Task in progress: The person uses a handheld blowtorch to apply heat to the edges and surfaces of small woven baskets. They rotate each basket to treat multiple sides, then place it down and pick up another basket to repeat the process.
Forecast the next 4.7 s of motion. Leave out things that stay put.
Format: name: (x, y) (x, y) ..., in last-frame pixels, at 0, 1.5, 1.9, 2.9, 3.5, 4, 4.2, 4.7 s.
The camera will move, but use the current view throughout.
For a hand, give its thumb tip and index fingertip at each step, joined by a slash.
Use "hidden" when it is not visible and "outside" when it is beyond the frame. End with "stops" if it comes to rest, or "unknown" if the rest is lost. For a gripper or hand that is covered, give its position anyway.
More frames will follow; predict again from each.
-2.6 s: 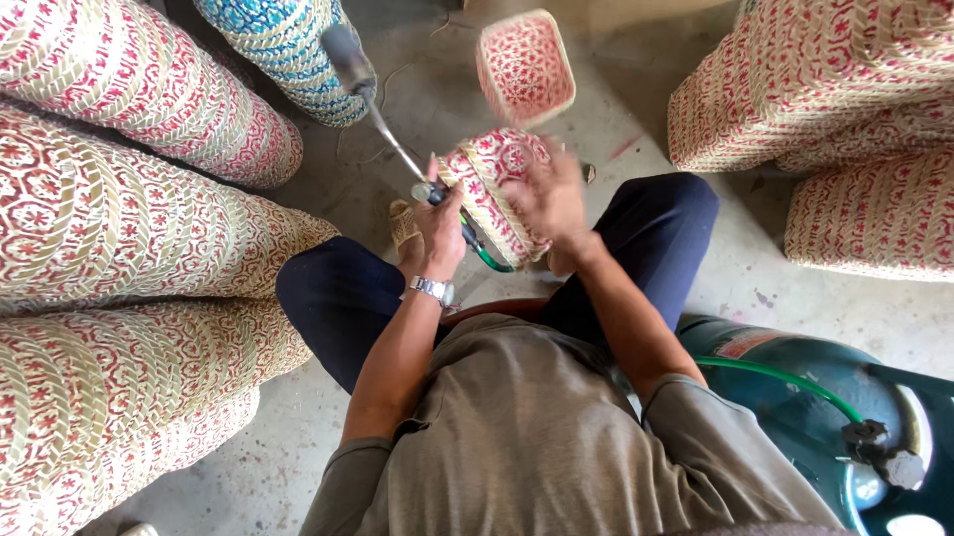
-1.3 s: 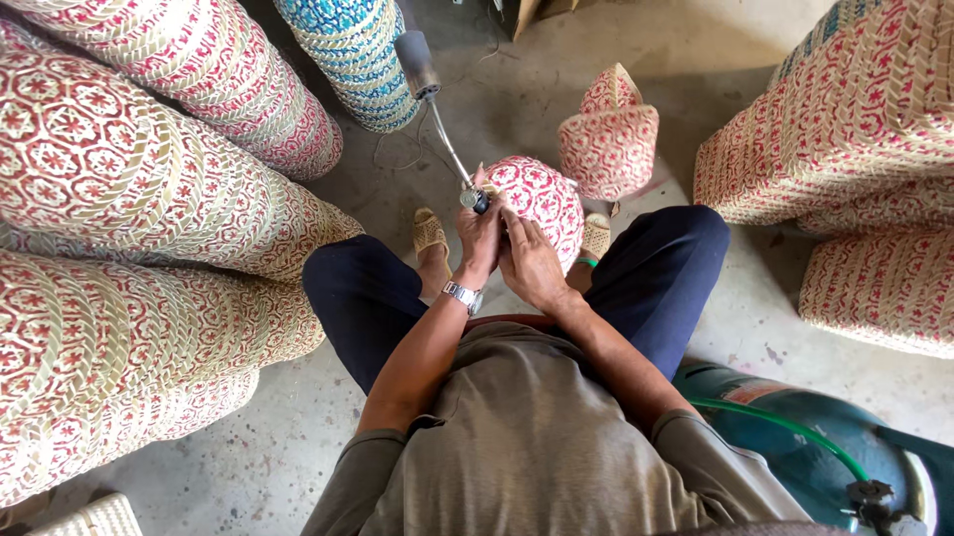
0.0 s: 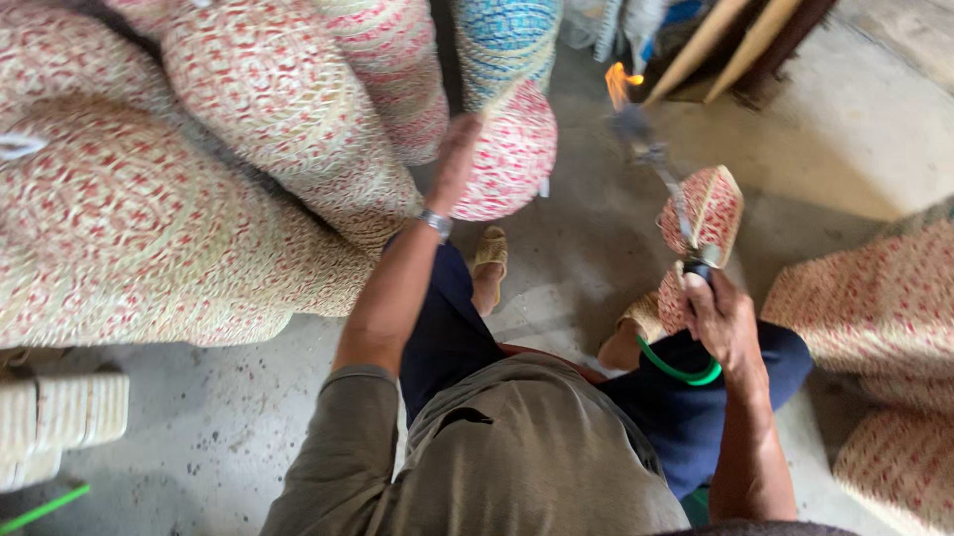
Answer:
gas blowtorch with green hose: (675, 201) (672, 221) (648, 236) (680, 218) (675, 221) (690, 175) (666, 183) (650, 212)
larger red patterned woven basket: (504, 152) (469, 115) (466, 79) (493, 93) (505, 109) (534, 148) (541, 160) (525, 147)
left hand: (478, 125)/(485, 123) (355, 114)/(392, 89) (375, 115)/(409, 88) (385, 92)/(401, 74) (424, 93)/(438, 121) (487, 129)/(493, 149) (485, 135)/(500, 143) (474, 133)/(485, 121)
right hand: (691, 280)/(687, 294) (706, 296)/(711, 313) (679, 298)/(685, 313) (705, 288)/(706, 306) (694, 283)/(699, 289) (712, 234)/(723, 224) (698, 242)/(719, 239) (688, 271)/(698, 251)

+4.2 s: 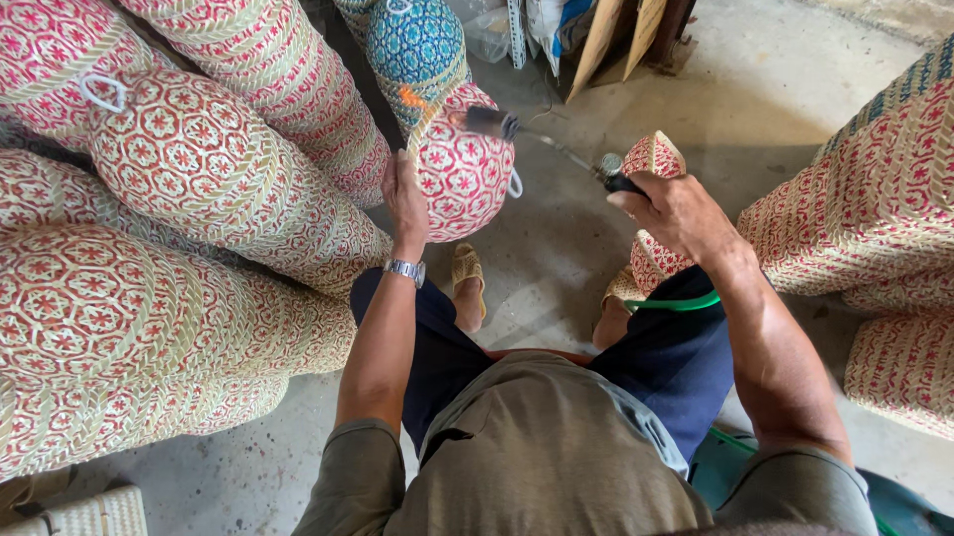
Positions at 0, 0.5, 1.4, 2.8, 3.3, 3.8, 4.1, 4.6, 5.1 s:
gas blowtorch with green hose: (571, 156) (562, 186) (592, 187) (625, 149) (613, 126) (610, 131) (573, 164) (600, 145) (485, 221)
larger red patterned woven basket: (462, 167) (448, 159) (420, 129) (439, 120) (479, 148) (547, 207) (514, 257) (505, 214) (488, 177)
left hand: (403, 156)/(419, 161) (396, 158)/(404, 144) (344, 165)/(356, 149) (468, 202)/(483, 190) (516, 238)/(525, 222) (585, 280)/(590, 263) (492, 214)/(488, 195) (446, 228)/(441, 224) (446, 221)/(440, 205)
right hand: (614, 202)/(633, 194) (609, 229)/(615, 210) (635, 234)/(646, 240) (658, 203)/(668, 203) (592, 190)/(634, 152) (605, 222)/(619, 209) (594, 248)/(606, 235) (610, 214)/(617, 210) (532, 267)/(543, 257)

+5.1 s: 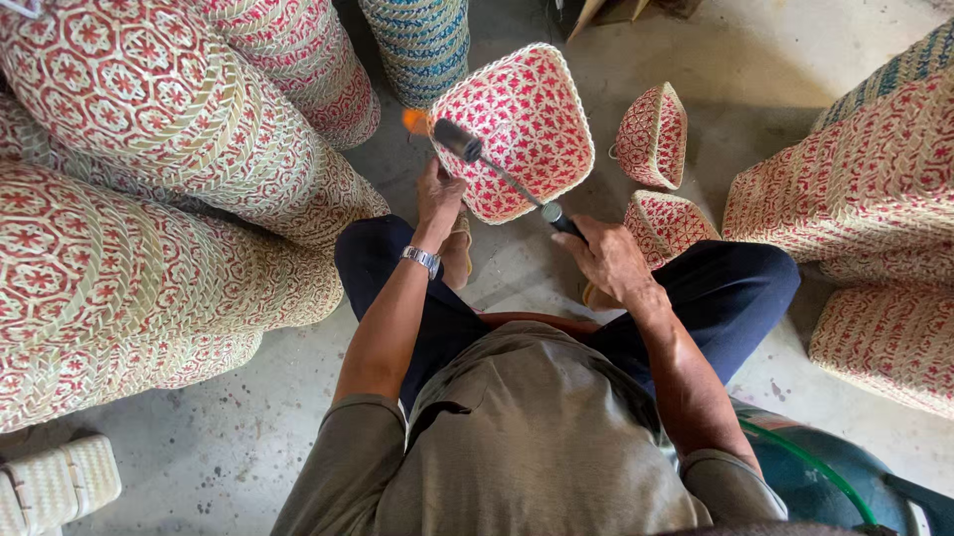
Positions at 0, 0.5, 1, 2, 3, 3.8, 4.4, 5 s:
gas blowtorch with green hose: (514, 183) (531, 156) (580, 131) (597, 151) (565, 173) (563, 162) (555, 145) (590, 173)
larger red patterned woven basket: (513, 131) (499, 129) (475, 108) (442, 66) (419, 68) (481, 86) (517, 104) (493, 110)
left hand: (463, 178)/(457, 158) (458, 179)/(450, 162) (448, 170)/(443, 162) (425, 148)/(409, 133) (423, 149)/(407, 138) (452, 167)/(439, 154) (469, 180)/(457, 162) (464, 180)/(447, 164)
right hand: (561, 238)/(573, 227) (570, 219)/(584, 214) (598, 205)/(613, 207) (620, 232)/(632, 234) (599, 247)/(615, 249) (590, 227)/(609, 229) (586, 219)/(594, 234) (606, 235)/(627, 242)

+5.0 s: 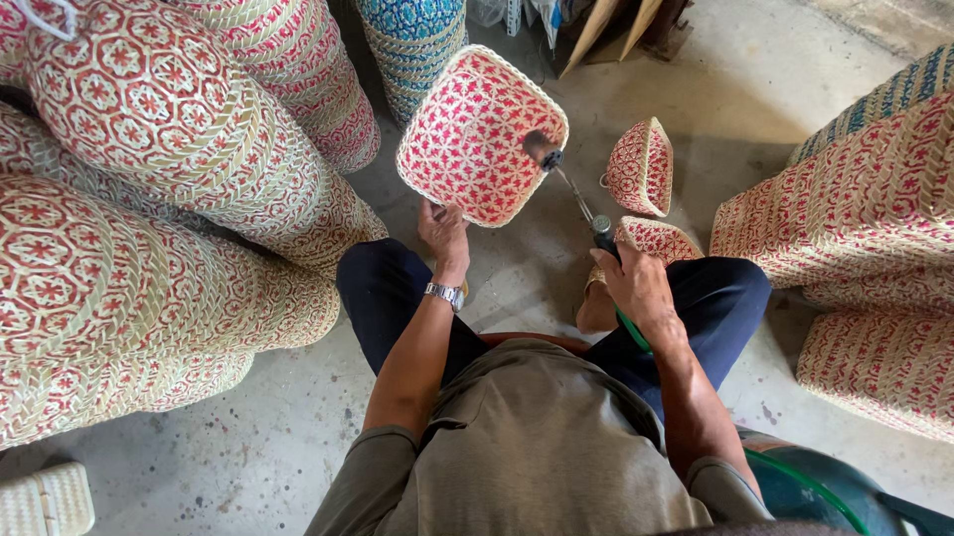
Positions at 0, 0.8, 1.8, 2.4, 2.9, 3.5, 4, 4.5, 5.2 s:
gas blowtorch with green hose: (577, 194) (545, 207) (626, 150) hidden hidden hidden hidden (690, 92) (689, 79)
larger red patterned woven basket: (481, 137) (475, 131) (533, 208) (496, 210) (488, 183) (439, 239) (438, 254) stops
left hand: (455, 203)/(439, 189) (424, 182)/(397, 158) (522, 261)/(513, 266) (461, 222)/(464, 228) (433, 206)/(440, 203) (464, 251)/(449, 252) (492, 269)/(482, 287) (451, 235)/(445, 228) (473, 213)/(463, 204)
right hand: (595, 251)/(615, 258) (590, 256)/(599, 256) (612, 215)/(614, 215) (579, 187)/(587, 192) unknown

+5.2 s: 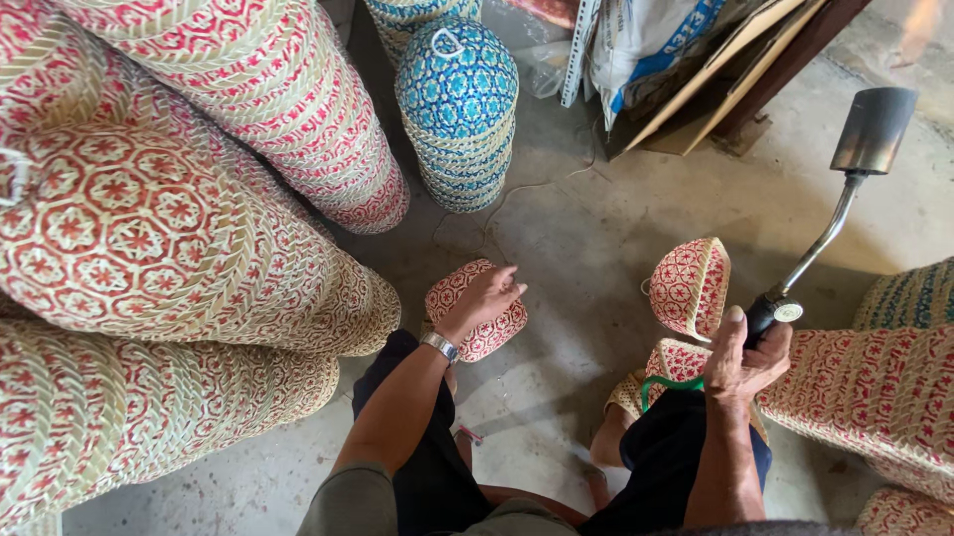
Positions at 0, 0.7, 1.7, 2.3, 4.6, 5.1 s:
gas blowtorch with green hose: (820, 241) (909, 325) (913, 520) (868, 448) hidden hidden
stack of blue patterned woven baskets: (458, 112) (458, 112) (458, 112) (458, 112) (451, 84) (433, 85)
left hand: (522, 288)/(512, 269) (506, 353)/(507, 328) (501, 442)/(499, 416) (510, 429)/(508, 395) (434, 134)/(436, 157) (413, 125)/(424, 134)
right hand: (737, 309)/(744, 324) (819, 365)/(848, 370) outside (770, 493)/(772, 494) unknown

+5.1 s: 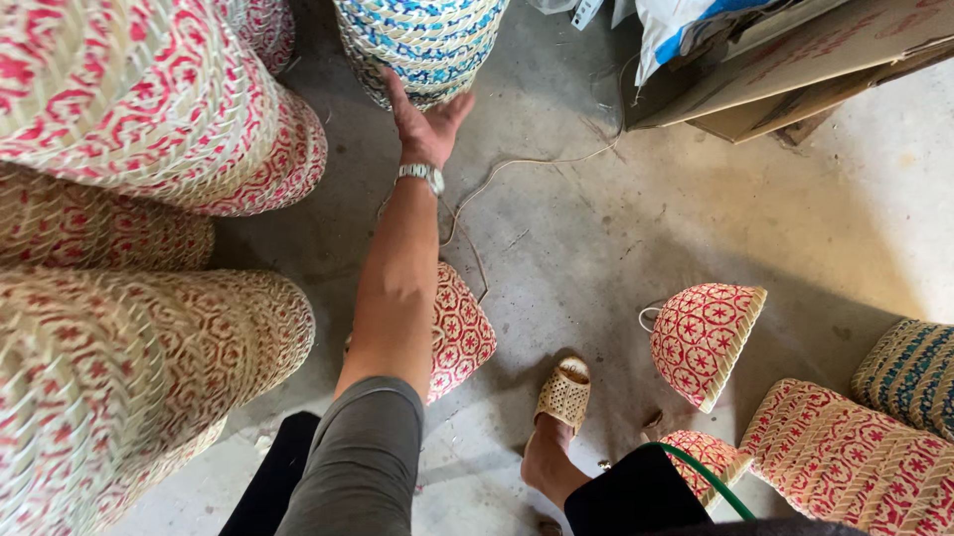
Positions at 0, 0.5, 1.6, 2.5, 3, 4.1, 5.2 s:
larger red patterned woven basket: (447, 331) (441, 306) (455, 241) stops
small red patterned woven basket: (707, 342) (707, 342) (707, 342) (515, 317) (480, 341) (358, 303) (345, 297)
stack of blue patterned woven baskets: (420, 42) (510, 19) stops
left hand: (391, 73)/(411, 74) (475, 345)/(403, 337) (655, 376)/(687, 353) (531, 334)/(526, 307) (325, 341)/(382, 315) (77, 377)/(154, 304) (93, 405)/(147, 318)

